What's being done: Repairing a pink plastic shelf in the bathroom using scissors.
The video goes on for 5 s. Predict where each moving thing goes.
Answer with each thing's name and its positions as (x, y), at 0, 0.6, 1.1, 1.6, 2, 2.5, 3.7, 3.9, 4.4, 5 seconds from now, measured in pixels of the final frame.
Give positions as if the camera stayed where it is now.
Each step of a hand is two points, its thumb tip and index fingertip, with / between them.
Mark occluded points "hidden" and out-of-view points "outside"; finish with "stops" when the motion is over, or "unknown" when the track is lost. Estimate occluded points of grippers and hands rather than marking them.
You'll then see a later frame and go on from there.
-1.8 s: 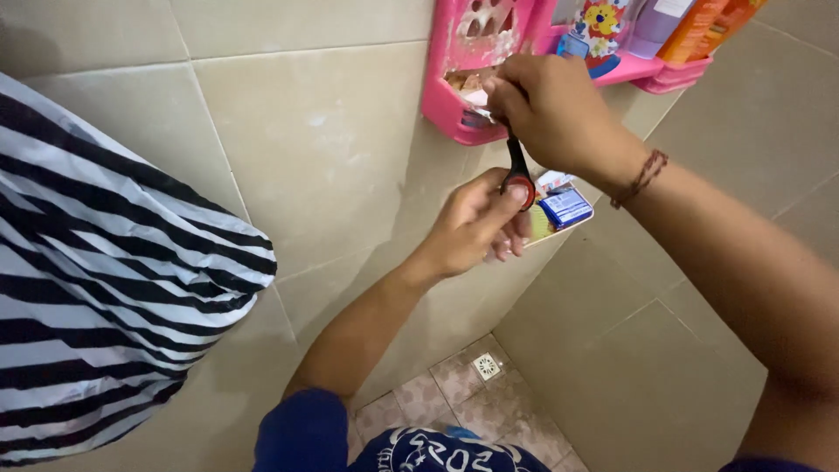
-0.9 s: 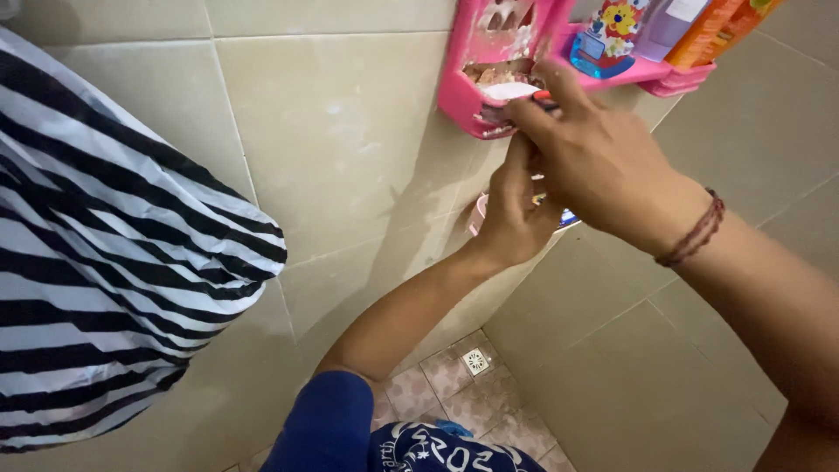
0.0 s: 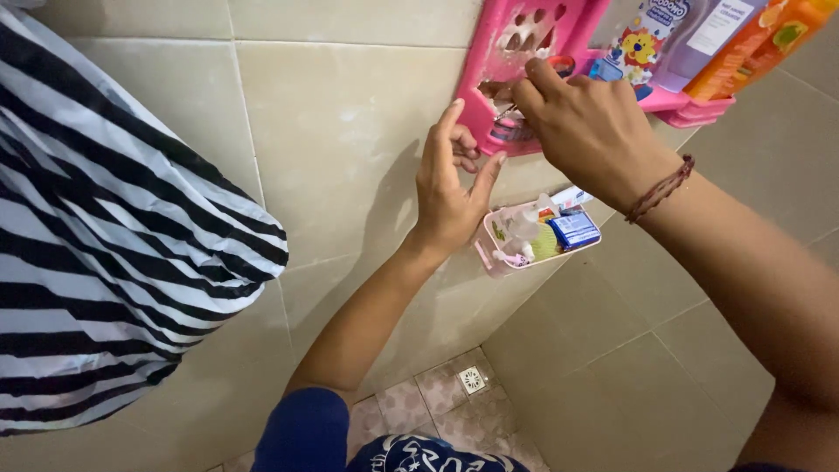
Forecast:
black and orange-handled scissors: (548, 76) (510, 104) (513, 101) (512, 100) (520, 112) (518, 107) (519, 108) (519, 105) (517, 105) (560, 129)
left hand: (503, 157)/(459, 100) (503, 160)/(464, 104) (505, 159)/(466, 106) (504, 160)/(468, 106) (505, 160)/(470, 105) (500, 159)/(479, 100) (501, 163)/(478, 103) (500, 160)/(477, 102) (504, 162)/(478, 95) (525, 173)/(536, 130)
right hand: (542, 113)/(538, 95) (535, 116)/(517, 97) (526, 116)/(527, 106) (527, 120)/(534, 109) (534, 125)/(524, 109) (533, 124)/(513, 102) (525, 124)/(509, 103) (521, 123)/(509, 102) (521, 122)/(507, 101) (560, 169)/(554, 152)

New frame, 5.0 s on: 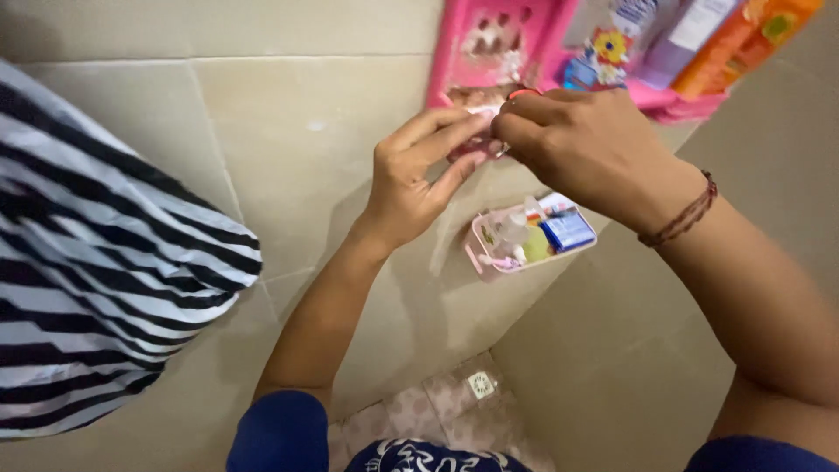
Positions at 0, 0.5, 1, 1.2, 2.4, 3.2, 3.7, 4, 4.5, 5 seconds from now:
black and orange-handled scissors: (516, 110) (610, 343) (574, 470) outside (487, 447) (471, 439) (480, 423) (495, 397) (517, 331) (546, 192)
left hand: (483, 157)/(488, 113) (554, 339)/(560, 333) (479, 439)/(484, 439) (477, 440)/(478, 442) (485, 439)/(478, 452) (467, 429)/(468, 442) (488, 424)/(487, 427) (511, 413)/(504, 381) (510, 373)/(514, 329) (494, 168)/(508, 138)
right hand: (519, 151)/(511, 134) (622, 351)/(620, 344) outside/(566, 465) outside (493, 422)/(493, 426) (480, 440)/(480, 432) (479, 411)/(475, 411) (494, 377)/(489, 373) (540, 329)/(534, 324) (564, 174)/(555, 175)

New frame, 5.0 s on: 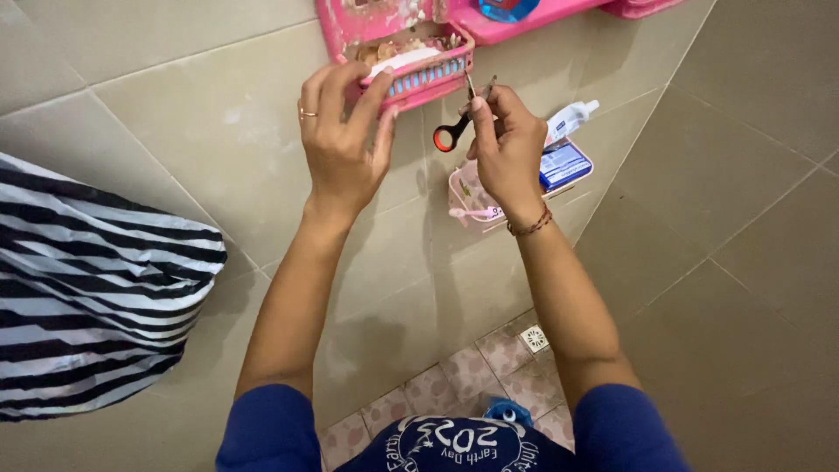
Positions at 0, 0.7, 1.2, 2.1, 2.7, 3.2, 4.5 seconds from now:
black and orange-handled scissors: (463, 121) (434, 123) (454, 117) (476, 56) (457, 68) (441, 80) (417, 120)
left hand: (394, 107)/(386, 74) (407, 115)/(394, 71) (403, 103)/(395, 64) (407, 61)/(385, 21) (402, 68)/(364, 17) (400, 77)/(356, 20) (396, 92)/(354, 46)
right hand: (473, 99)/(470, 101) (438, 114)/(442, 108) (461, 102)/(463, 100) (446, 13)/(465, 19) (432, 31)/(444, 30) (422, 38)/(438, 40) (397, 70)/(419, 78)

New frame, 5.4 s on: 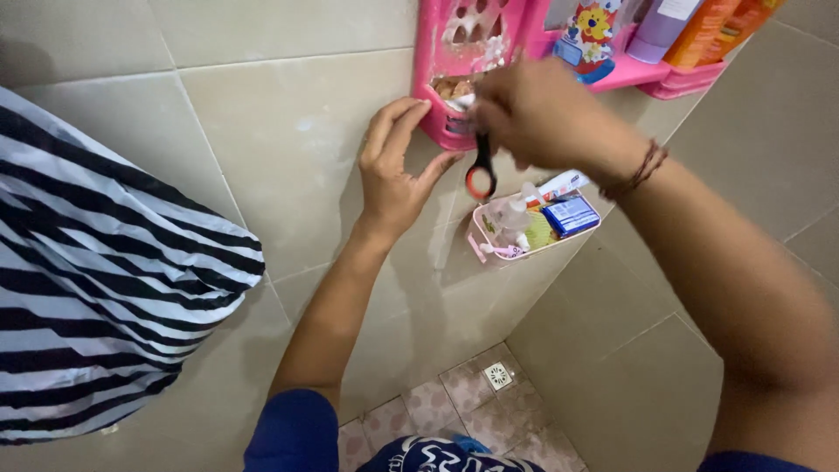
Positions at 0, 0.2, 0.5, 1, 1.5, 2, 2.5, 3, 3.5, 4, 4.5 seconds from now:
black and orange-handled scissors: (481, 147) (476, 145) (485, 152) (489, 40) hidden hidden hidden hidden hidden hidden hidden
left hand: (458, 153)/(425, 103) (456, 156)/(422, 103) (460, 160)/(428, 99) (450, 122)/(436, 85) (439, 67)/(427, 38) (439, 61)/(429, 24) (436, 55)/(423, 20) (432, 50)/(421, 17) (428, 50)/(427, 15) (437, 59)/(424, 16) (444, 55)/(438, 28)
right hand: (477, 102)/(500, 122) (471, 104)/(495, 126) (483, 110)/(500, 127) (517, 44)/(501, 38) (501, 37)/(488, 31) (502, 57)/(500, 47) (493, 39)/(476, 24) (483, 53)/(461, 32) (485, 66)/(467, 40) (488, 38)/(475, 28) (510, 32)/(491, 24)

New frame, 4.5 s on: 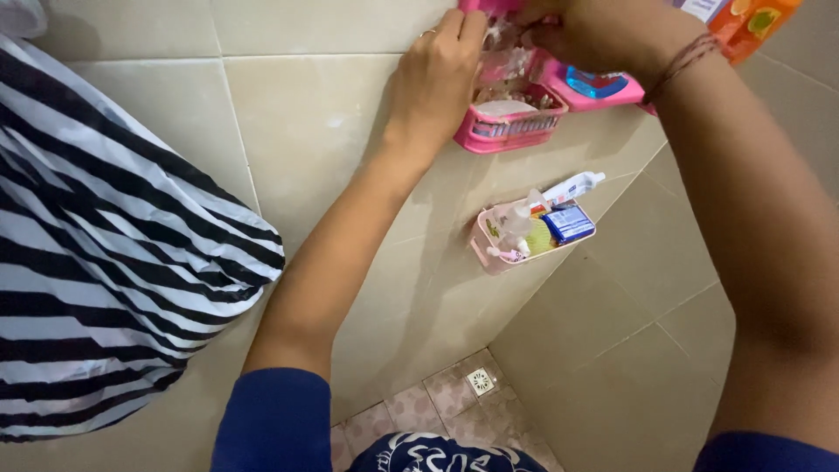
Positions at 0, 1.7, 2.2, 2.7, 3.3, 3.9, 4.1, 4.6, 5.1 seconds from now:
black and orange-handled scissors: hidden hidden hidden hidden (545, 45) (607, 159) (613, 209) (631, 253) (633, 288)
left hand: (472, 59)/(472, 33) (470, 61)/(472, 14) (465, 60)/(473, 16) (447, 58)/(471, 17) (471, 58)/(479, 36) (474, 83)/(480, 77) (470, 80)/(469, 75) (503, 64)/(499, 55) (490, 67)/(485, 59)
right hand: (533, 42)/(515, 34) (532, 44)/(518, 36) (520, 43)/(505, 37) (510, 48)/(499, 40) (559, 58)/(546, 44) (608, 170)/(598, 152) (626, 221)/(609, 199) (633, 262)/(620, 246) (634, 290)/(617, 277)

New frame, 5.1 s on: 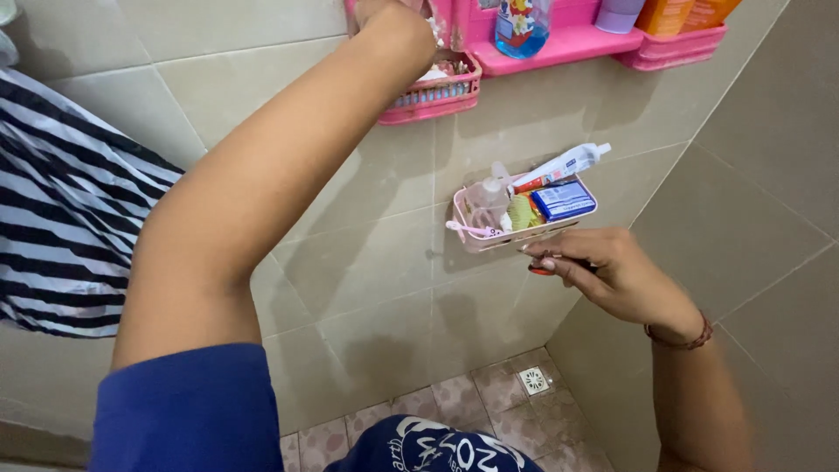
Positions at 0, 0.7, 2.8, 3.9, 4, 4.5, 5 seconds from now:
black and orange-handled scissors: (545, 264) (535, 278) (537, 325) outside outside outside outside
left hand: (412, 41)/(411, 34) (386, 87)/(383, 82) (410, 102)/(390, 115) (497, 441)/(496, 441) (489, 437)/(487, 436) (529, 451)/(537, 454) (511, 438)/(507, 442)
right hand: (545, 266)/(528, 251) (536, 279)/(518, 268) (548, 324)/(533, 312) outside outside (540, 457)/(536, 460) outside

